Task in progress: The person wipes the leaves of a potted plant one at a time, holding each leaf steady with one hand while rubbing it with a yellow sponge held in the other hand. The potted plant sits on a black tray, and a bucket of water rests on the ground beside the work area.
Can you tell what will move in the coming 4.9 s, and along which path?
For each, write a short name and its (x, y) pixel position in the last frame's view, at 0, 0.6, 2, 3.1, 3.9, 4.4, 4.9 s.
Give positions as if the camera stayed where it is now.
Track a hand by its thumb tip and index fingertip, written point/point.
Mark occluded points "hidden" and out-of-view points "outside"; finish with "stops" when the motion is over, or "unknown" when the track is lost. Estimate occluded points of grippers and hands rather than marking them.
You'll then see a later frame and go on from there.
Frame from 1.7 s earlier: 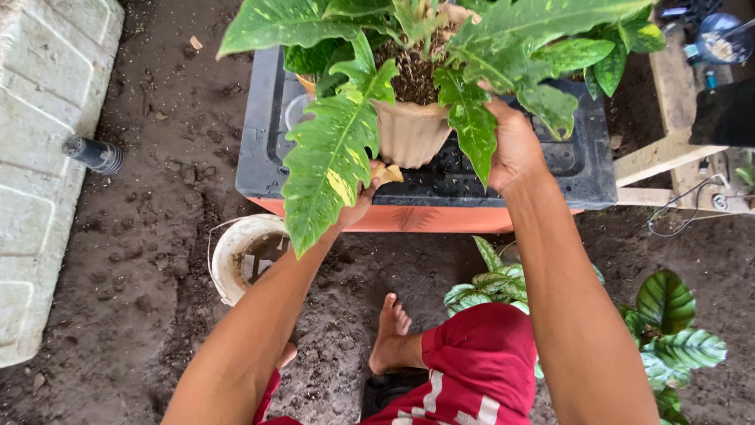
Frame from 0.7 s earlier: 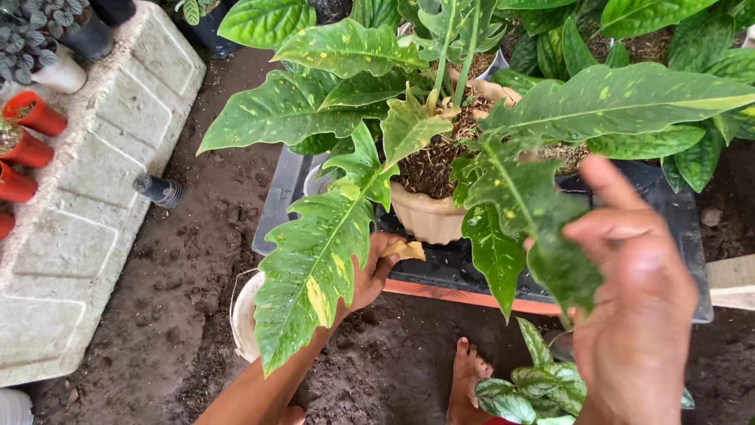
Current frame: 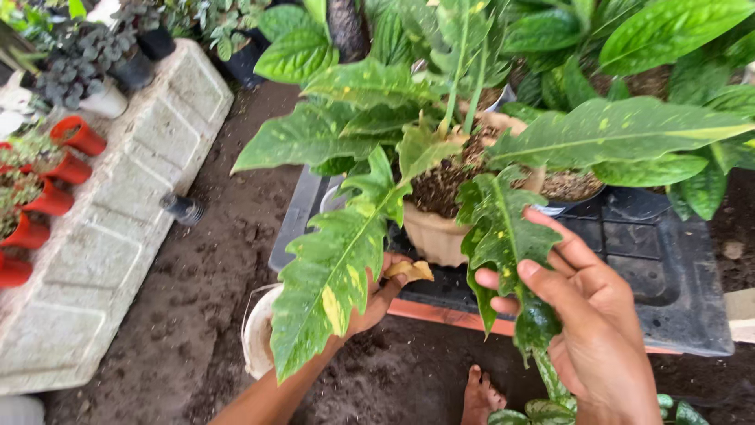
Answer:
yellow sponge: (409, 272) hidden (257, 187) (513, 194) (517, 238) (497, 242) (483, 259)
left hand: (406, 275)/(409, 262) (339, 214)/(333, 198) (261, 193)/(246, 181) (496, 205)/(507, 189) (522, 249)/(534, 225) (494, 251)/(511, 238) (471, 268)/(492, 263)
right hand: (528, 267)/(525, 214) (519, 277)/(513, 220) (522, 288)/(513, 223) (521, 288)/(515, 222) (516, 289)/(515, 220) (515, 291)/(515, 224) (502, 296)/(509, 223)

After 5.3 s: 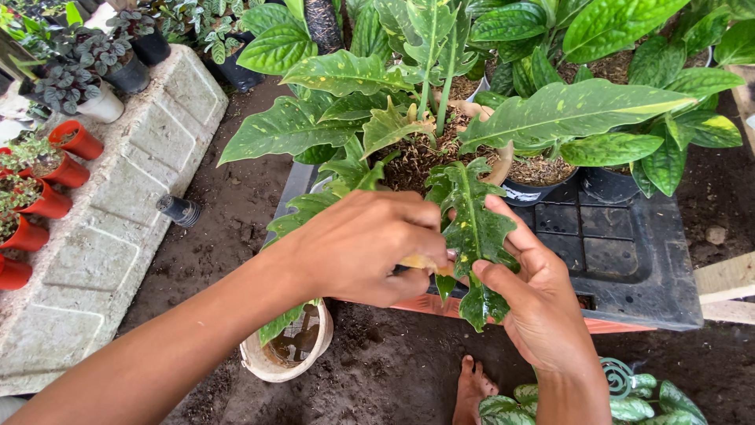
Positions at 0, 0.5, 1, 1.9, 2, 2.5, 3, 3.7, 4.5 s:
yellow sponge: (426, 263) (483, 227) (471, 267) (520, 298) (505, 300) (445, 308) (403, 314) (387, 232) (364, 201)
variegated plant in beige pot: (433, 156) (433, 156) (433, 156) (433, 156) (433, 156) (433, 156) (433, 156) (400, 129) (432, 129)
left hand: (422, 267)/(441, 264) (484, 244)/(497, 224) (464, 280)/(479, 260) (497, 344)/(516, 310) (491, 356)/(512, 324) (446, 361)/(454, 343) (409, 327)/(417, 288) (394, 239)/(395, 181) (378, 200)/(386, 163)
right hand: (477, 265)/(485, 198) (472, 272)/(475, 204) (505, 280)/(482, 205) (539, 259)/(488, 198) (503, 270)/(487, 200) (494, 281)/(488, 197) (633, 234)/(565, 219) (519, 177)/(503, 157) (483, 205)/(476, 198)

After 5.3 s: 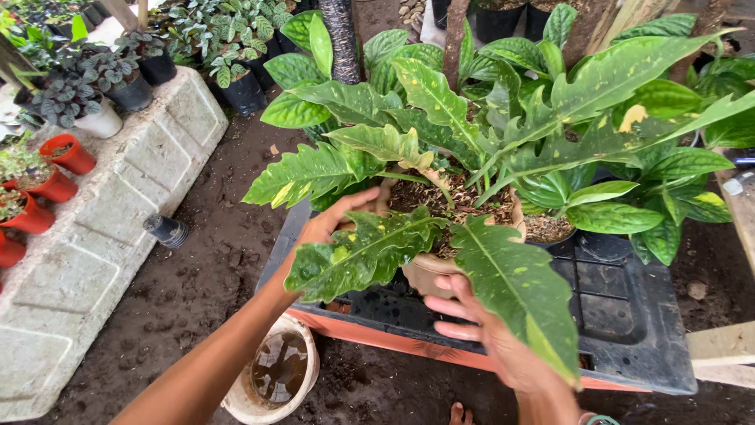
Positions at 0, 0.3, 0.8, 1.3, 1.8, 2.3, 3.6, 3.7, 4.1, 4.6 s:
yellow sponge: hidden hidden hidden (317, 230) (208, 170) hidden (486, 207) (476, 213) (478, 210) (494, 219)
left hand: (367, 249)/(373, 194) (317, 249)/(323, 239) (345, 238)/(334, 225) (312, 234)/(327, 224) (229, 164)/(233, 161) (478, 224)/(467, 195) (471, 226)/(468, 213) (462, 226)/(462, 216) (461, 226)/(461, 214) (482, 239)/(476, 229)
right hand: (464, 285)/(458, 270) (549, 289)/(522, 292) (600, 277)/(562, 226) (507, 287)/(507, 281) (488, 305)/(490, 270) (497, 303)/(494, 262) (497, 299)/(495, 258) (501, 305)/(495, 268) (509, 297)/(501, 255) (511, 305)/(507, 265)

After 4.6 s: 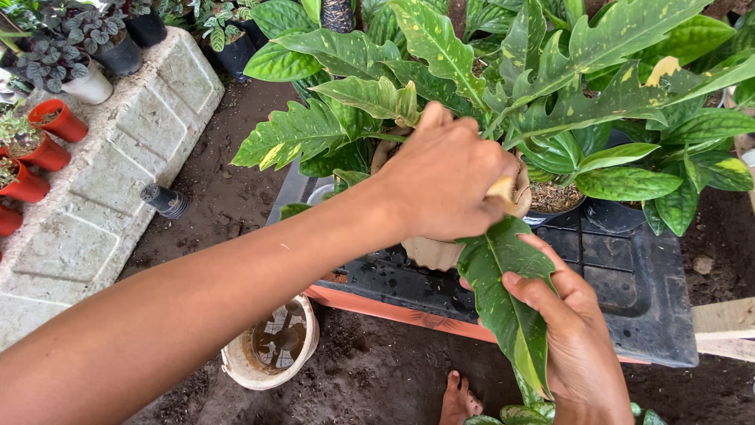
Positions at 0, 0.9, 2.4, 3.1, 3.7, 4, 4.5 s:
yellow sponge: (501, 189) (487, 179) (495, 232) (473, 220) (474, 252) (474, 275) (478, 272)
left hand: (487, 210)/(481, 200) (473, 194)/(473, 182) (486, 241)/(492, 238) (442, 229)/(455, 229) (452, 257)/(468, 259) (457, 274)/(462, 276) (457, 278)/(467, 282)
right hand: (515, 281)/(513, 239) (506, 281)/(505, 213) (508, 284)/(507, 234) (516, 286)/(506, 235) (513, 288)/(503, 236) (511, 291)/(505, 230) (511, 304)/(505, 242)

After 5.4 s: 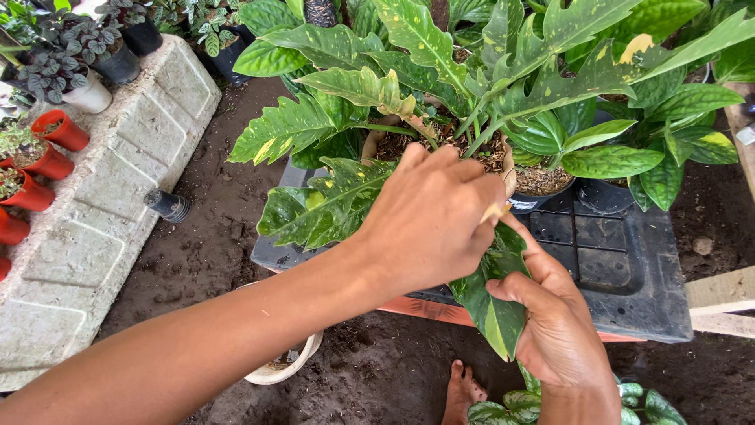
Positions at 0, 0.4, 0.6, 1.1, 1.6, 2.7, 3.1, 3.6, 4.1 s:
yellow sponge: (495, 213) (500, 256) (504, 236) (498, 199) hidden (480, 146) (475, 157) (494, 177) (510, 255)
left hand: (476, 233)/(485, 224) (491, 260)/(508, 254) (488, 251)/(505, 246) (485, 212)/(494, 207) (453, 185)/(449, 166) (469, 173)/(457, 161) (468, 181)/(465, 175) (489, 200)/(499, 192) (488, 260)/(504, 254)
right hand: (501, 287)/(497, 218) (496, 286)/(490, 227) (494, 290)/(490, 227) (491, 289)/(493, 211) (488, 289)/(491, 209) (491, 291)/(490, 208) (492, 291)/(488, 209) (495, 291)/(491, 213) (496, 300)/(495, 242)

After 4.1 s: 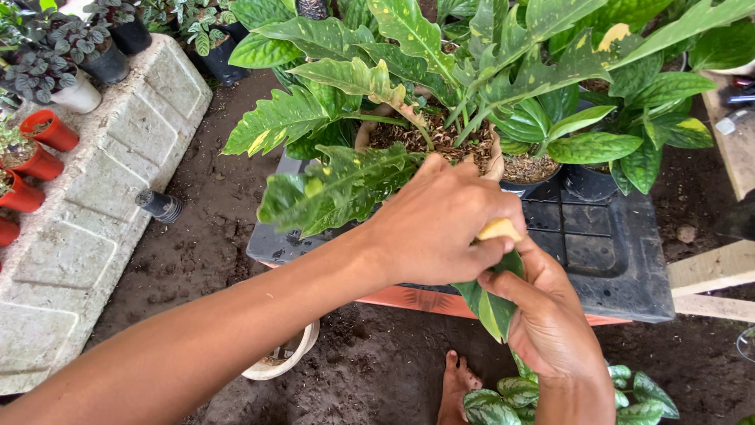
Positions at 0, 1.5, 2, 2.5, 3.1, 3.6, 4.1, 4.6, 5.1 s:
yellow sponge: (499, 230) (489, 299) (475, 321) (454, 273) (381, 243) (446, 203) (446, 263) (449, 326) (437, 292)
left hand: (479, 236)/(493, 229) (474, 304)/(492, 297) (471, 334)/(489, 323) (449, 290)/(470, 277) (398, 261)/(422, 242) (436, 217)/(448, 198) (444, 278)/(461, 263) (448, 329)/(466, 315) (436, 313)/(455, 288)
right hand: (487, 276)/(485, 223) (486, 334)/(504, 244) (529, 329)/(497, 248) (487, 318)/(488, 247) (576, 309)/(492, 243) (503, 282)/(489, 232) (507, 308)/(489, 265) (505, 305)/(483, 267) (507, 319)/(488, 285)

